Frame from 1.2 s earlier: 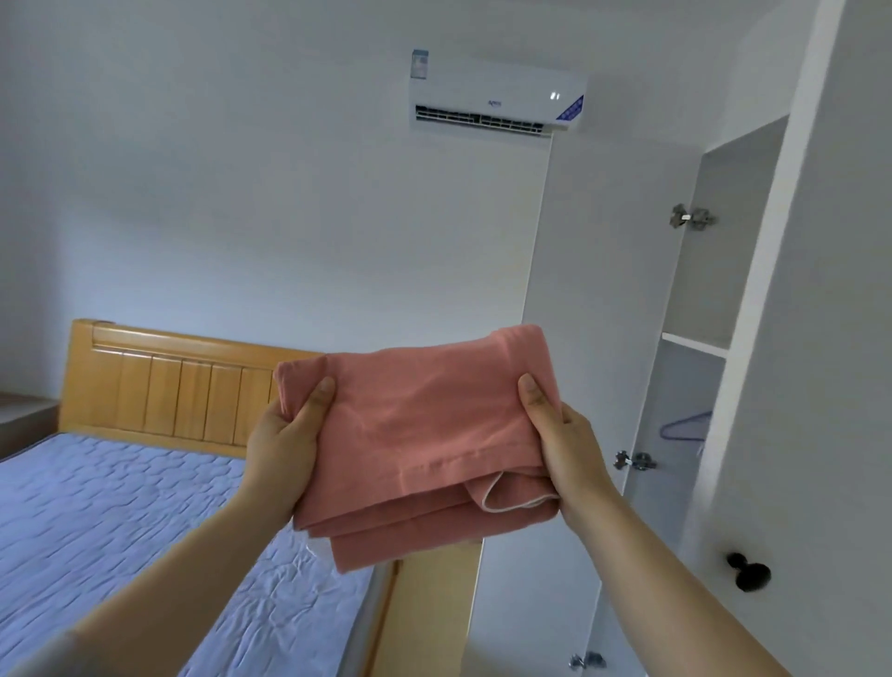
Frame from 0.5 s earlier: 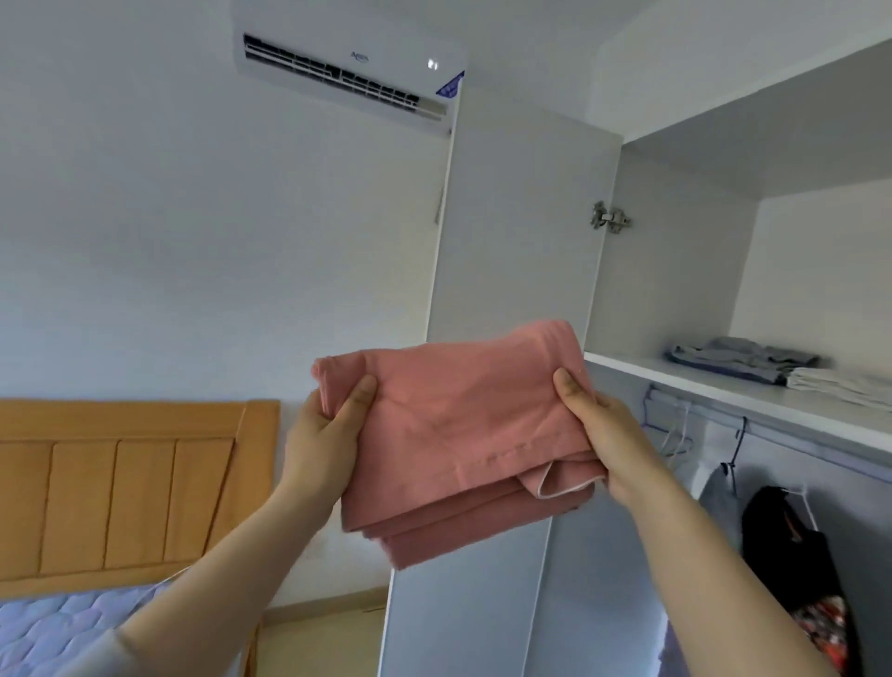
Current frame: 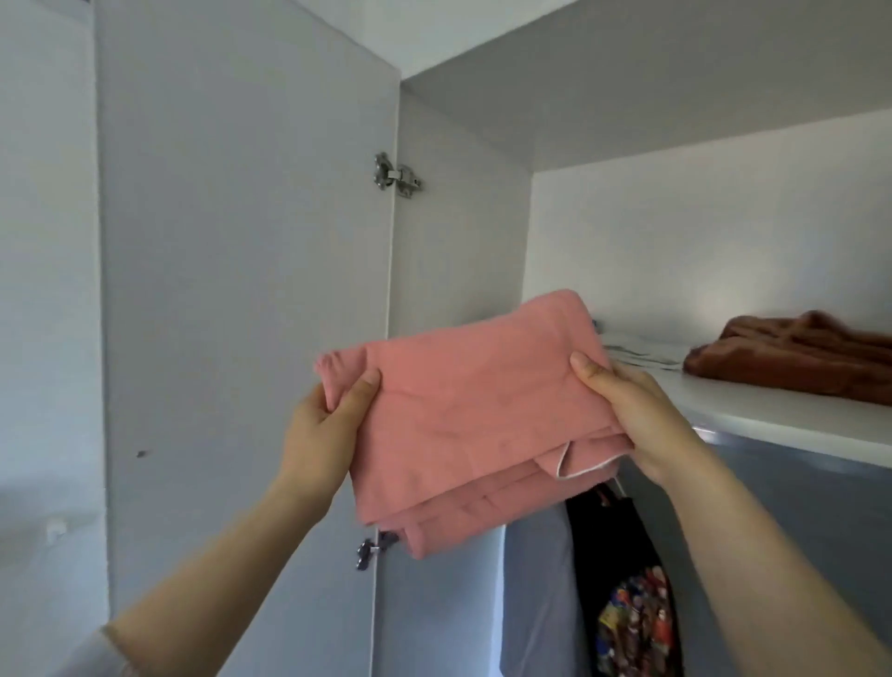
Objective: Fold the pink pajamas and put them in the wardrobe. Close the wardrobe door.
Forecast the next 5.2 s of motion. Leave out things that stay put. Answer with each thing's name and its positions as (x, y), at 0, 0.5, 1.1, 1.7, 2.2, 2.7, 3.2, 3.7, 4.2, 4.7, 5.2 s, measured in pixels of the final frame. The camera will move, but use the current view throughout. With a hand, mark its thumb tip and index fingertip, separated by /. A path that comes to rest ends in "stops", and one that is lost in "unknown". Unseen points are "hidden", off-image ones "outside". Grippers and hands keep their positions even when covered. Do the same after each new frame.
folded pink pajamas: (474, 419) (629, 344) (648, 292) (635, 335) (633, 320) (613, 321) stops
white wardrobe door with black knob: (244, 363) (244, 363) (244, 363) (244, 363) (244, 363) (244, 363) (244, 363) (244, 363) (244, 363) (154, 323) (227, 334)
left hand: (373, 370)/(379, 379) (558, 306)/(554, 307) (601, 285)/(596, 290) (609, 329)/(610, 338) (606, 321)/(599, 330) (555, 321)/(553, 321) (513, 364)/(513, 349) (356, 388)/(356, 371) (79, 355)/(74, 328) (136, 376)/(123, 365) (237, 379)/(231, 386)
right hand: (569, 357)/(555, 364) (726, 280)/(723, 300) (685, 228)/(696, 245) (637, 301)/(639, 302) (658, 289)/(657, 290) (635, 297)/(629, 294) (638, 342)/(624, 332) (481, 369)/(474, 360) (224, 351)/(208, 342) (261, 365)/(248, 357) (381, 385)/(370, 375)

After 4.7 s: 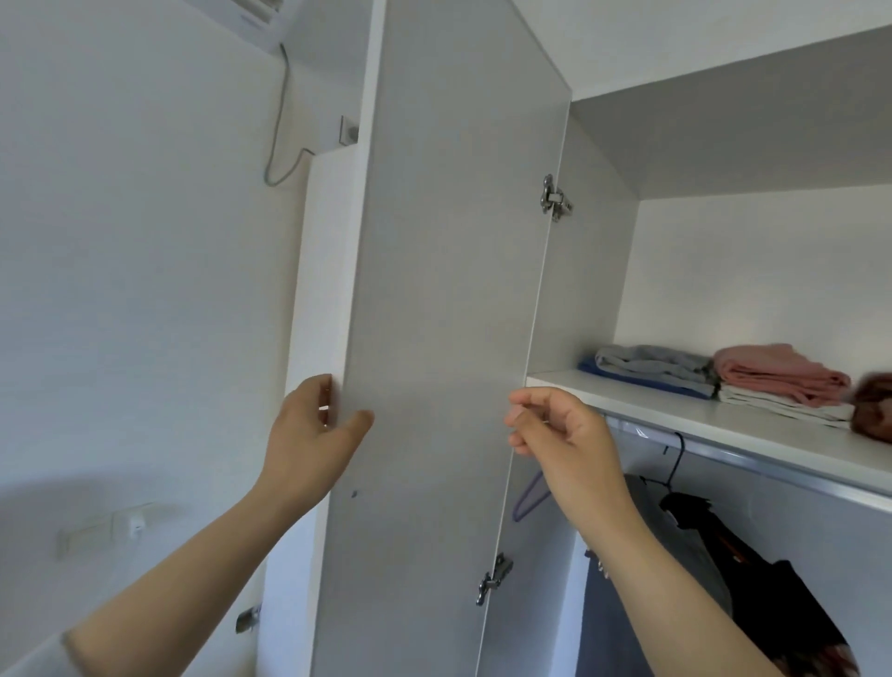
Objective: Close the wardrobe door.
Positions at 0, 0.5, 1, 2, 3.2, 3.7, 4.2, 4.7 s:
white wardrobe door with black knob: (432, 363) (534, 386) (657, 385) (629, 373) (857, 490) stops
left hand: (366, 409)/(358, 398) (536, 437)/(516, 442) (751, 496)/(730, 436) (791, 513)/(766, 435) unknown
right hand: (515, 413)/(508, 403) (665, 451)/(655, 438) outside/(890, 493) outside unknown

